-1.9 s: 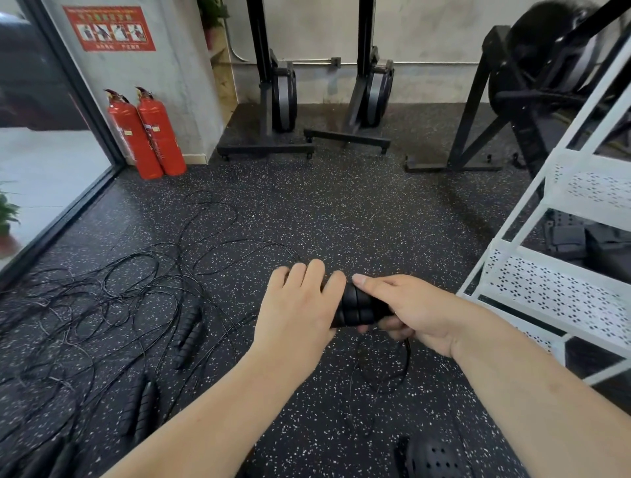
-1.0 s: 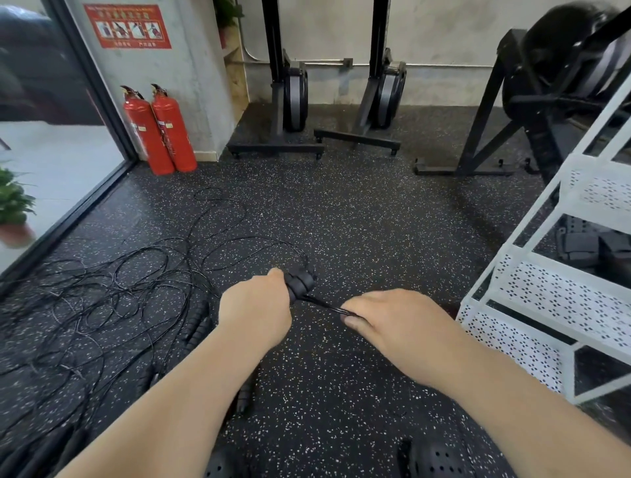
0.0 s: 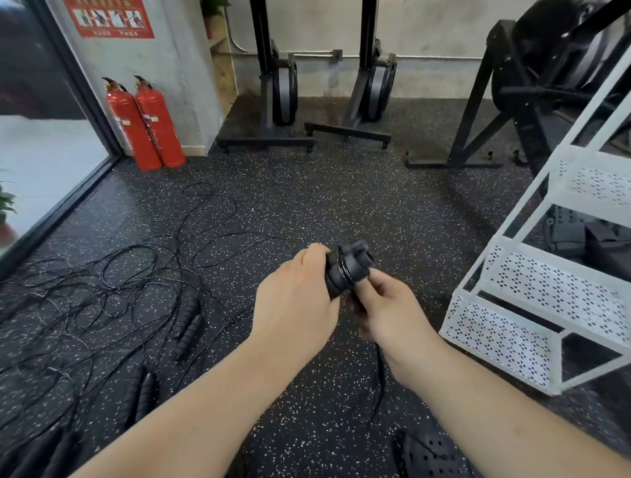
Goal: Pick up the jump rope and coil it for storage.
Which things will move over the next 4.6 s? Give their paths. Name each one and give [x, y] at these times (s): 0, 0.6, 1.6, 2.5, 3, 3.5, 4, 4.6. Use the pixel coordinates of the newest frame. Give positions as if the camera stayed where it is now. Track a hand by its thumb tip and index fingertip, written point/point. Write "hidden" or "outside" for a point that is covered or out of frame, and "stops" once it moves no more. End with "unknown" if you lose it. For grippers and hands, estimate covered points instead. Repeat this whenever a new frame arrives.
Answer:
black jump rope with foam handles: [340, 272] [306, 290] [361, 314] [330, 305] [357, 350] [326, 271] [321, 304] [384, 322]
left hand: [335, 283]/[329, 261] [282, 302]/[283, 280] [336, 334]/[343, 297] [318, 328]/[319, 294] [342, 351]/[342, 331] [327, 296]/[317, 277] [311, 314]/[310, 288] [395, 362]/[382, 305]
right hand: [353, 272]/[345, 295] [306, 340]/[321, 355] [371, 267]/[370, 292] [350, 283]/[341, 278] [360, 274]/[365, 282] [347, 293]/[340, 330] [346, 303]/[348, 302] [379, 299]/[400, 308]

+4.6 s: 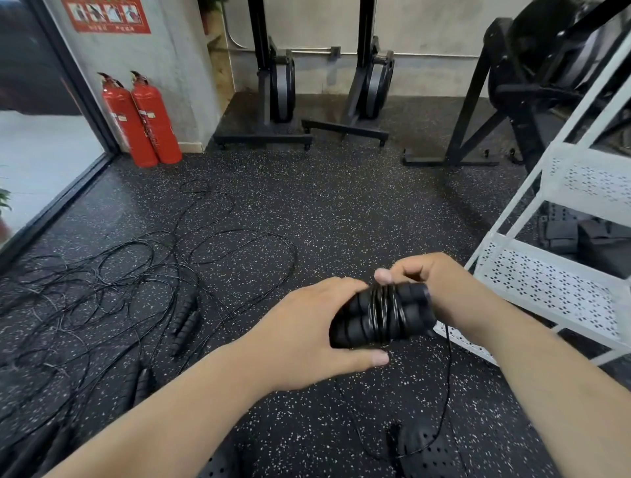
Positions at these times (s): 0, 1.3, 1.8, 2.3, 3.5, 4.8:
black jump rope with foam handles: [377, 314] [348, 331] [369, 337] [355, 277] [348, 319] [291, 249]
left hand: [386, 353]/[374, 298] [336, 349]/[348, 302] [358, 362]/[368, 298] [349, 315]/[347, 251] [331, 345]/[347, 299] [299, 275]/[275, 234]
right hand: [372, 292]/[392, 301] [352, 304]/[357, 301] [368, 296]/[396, 310] [381, 289]/[385, 307] [359, 299]/[368, 294] [331, 301]/[339, 314]

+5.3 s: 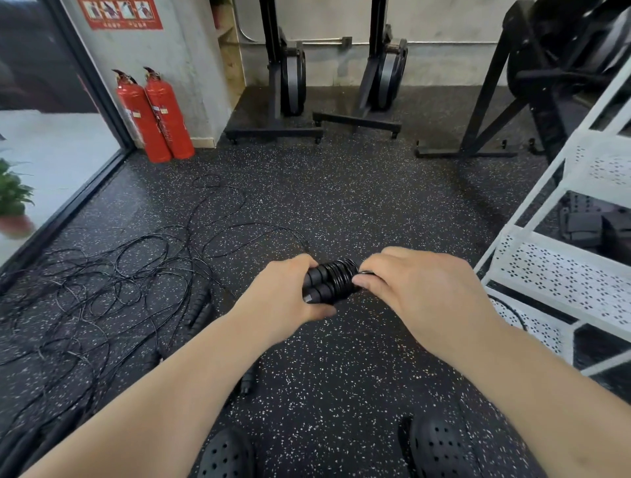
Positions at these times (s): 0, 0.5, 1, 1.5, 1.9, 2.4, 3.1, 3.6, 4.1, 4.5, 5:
black jump rope with foam handles: [331, 281] [388, 334] [421, 292] [345, 258] [343, 294] [387, 327] [368, 308] [336, 300] [337, 296] [353, 278] [358, 289]
left hand: [337, 312]/[320, 274] [366, 357]/[385, 300] [389, 317]/[385, 266] [346, 267]/[329, 247] [353, 280]/[336, 277] [374, 298]/[376, 298] [357, 264]/[359, 255] [332, 236]/[337, 246] [321, 232]/[325, 242] [350, 252]/[350, 227] [340, 246]/[363, 254]
right hand: [358, 273]/[371, 281] [396, 277]/[414, 290] [407, 255]/[429, 285] [366, 330]/[360, 315] [359, 303]/[363, 302] [386, 305]/[394, 300] [373, 293]/[382, 284] [353, 278]/[367, 293] [343, 280]/[359, 282] [353, 275]/[368, 276] [351, 266]/[372, 262]

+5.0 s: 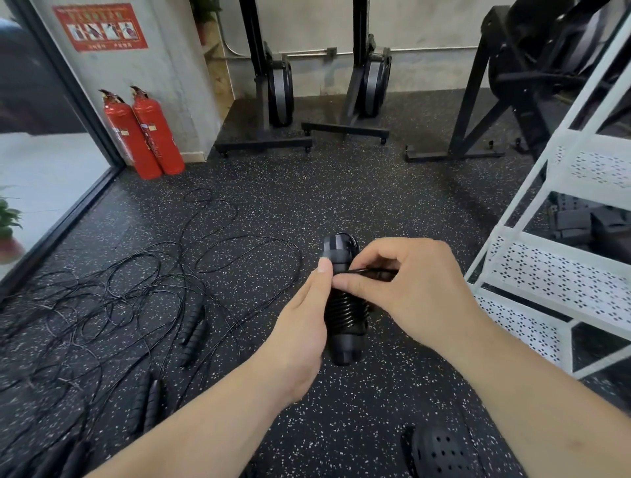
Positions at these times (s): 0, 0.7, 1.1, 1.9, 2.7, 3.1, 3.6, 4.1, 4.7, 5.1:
black jump rope with foam handles: [344, 304] [336, 278] [336, 263] [333, 263] [330, 264] [324, 265] [328, 266] [328, 266] [327, 264] [321, 263]
left hand: [324, 261]/[349, 267] [321, 259]/[336, 244] [332, 266]/[329, 242] [333, 272]/[326, 236] [329, 273]/[324, 239] [326, 278]/[321, 242] [328, 280]/[317, 239] [333, 275]/[316, 236] [328, 274]/[313, 234] [319, 271]/[311, 235]
right hand: [335, 282]/[356, 276] [368, 257]/[365, 248] [367, 227]/[361, 227] [365, 250]/[346, 231] [354, 266]/[353, 254] [341, 271]/[344, 264] [340, 270]/[344, 261] [340, 270]/[348, 260] [338, 264]/[345, 253] [333, 257]/[340, 250]

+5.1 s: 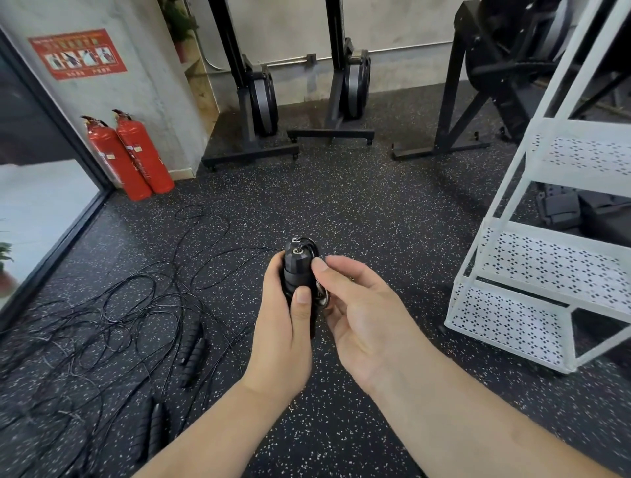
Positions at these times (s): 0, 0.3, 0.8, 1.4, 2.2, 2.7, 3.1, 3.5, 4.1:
black jump rope with foam handles: [301, 276] [293, 273] [300, 270] [307, 269] [313, 275] [312, 284] [275, 269] [308, 284] [355, 264]
left hand: [300, 284]/[289, 248] [291, 282]/[281, 244] [307, 283]/[292, 244] [308, 285]/[300, 246] [312, 286]/[306, 245] [287, 262]/[316, 257] [270, 256]/[284, 279] [280, 249]/[324, 260] [375, 261]/[343, 211]
right hand: [311, 269]/[319, 262] [305, 261]/[310, 252] [321, 266]/[323, 257] [327, 263]/[318, 231] [333, 262]/[320, 239] [332, 237]/[325, 230] [289, 292]/[273, 291] [344, 241]/[336, 234] [371, 225]/[346, 239]

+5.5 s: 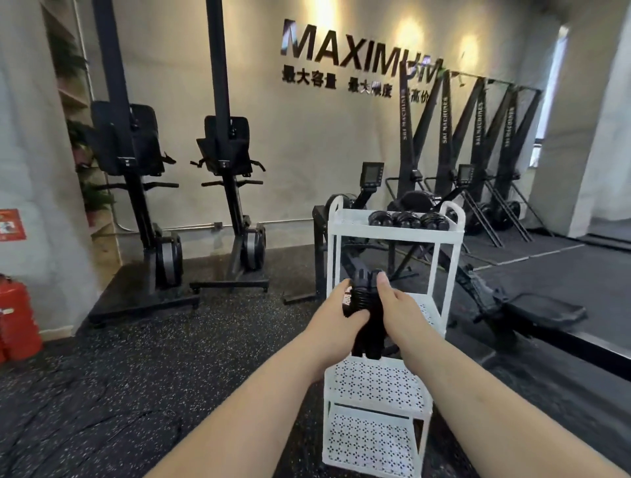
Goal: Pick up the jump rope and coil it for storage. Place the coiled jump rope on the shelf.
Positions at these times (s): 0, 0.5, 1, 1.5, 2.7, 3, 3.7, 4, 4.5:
black jump rope with foam handles: [366, 309] [354, 234] [355, 197] [349, 213] [346, 217] [346, 217] hidden hidden hidden
left hand: [366, 309]/[356, 278] [356, 232]/[343, 222] [330, 226]/[337, 205] [336, 249]/[342, 216] [185, 355]/[186, 304] [84, 441]/[89, 382] outside outside outside
right hand: [381, 273]/[362, 293] [344, 268]/[362, 221] [346, 207]/[367, 186] [340, 212]/[357, 215] [206, 326]/[210, 296] [121, 413]/[133, 370] outside outside outside

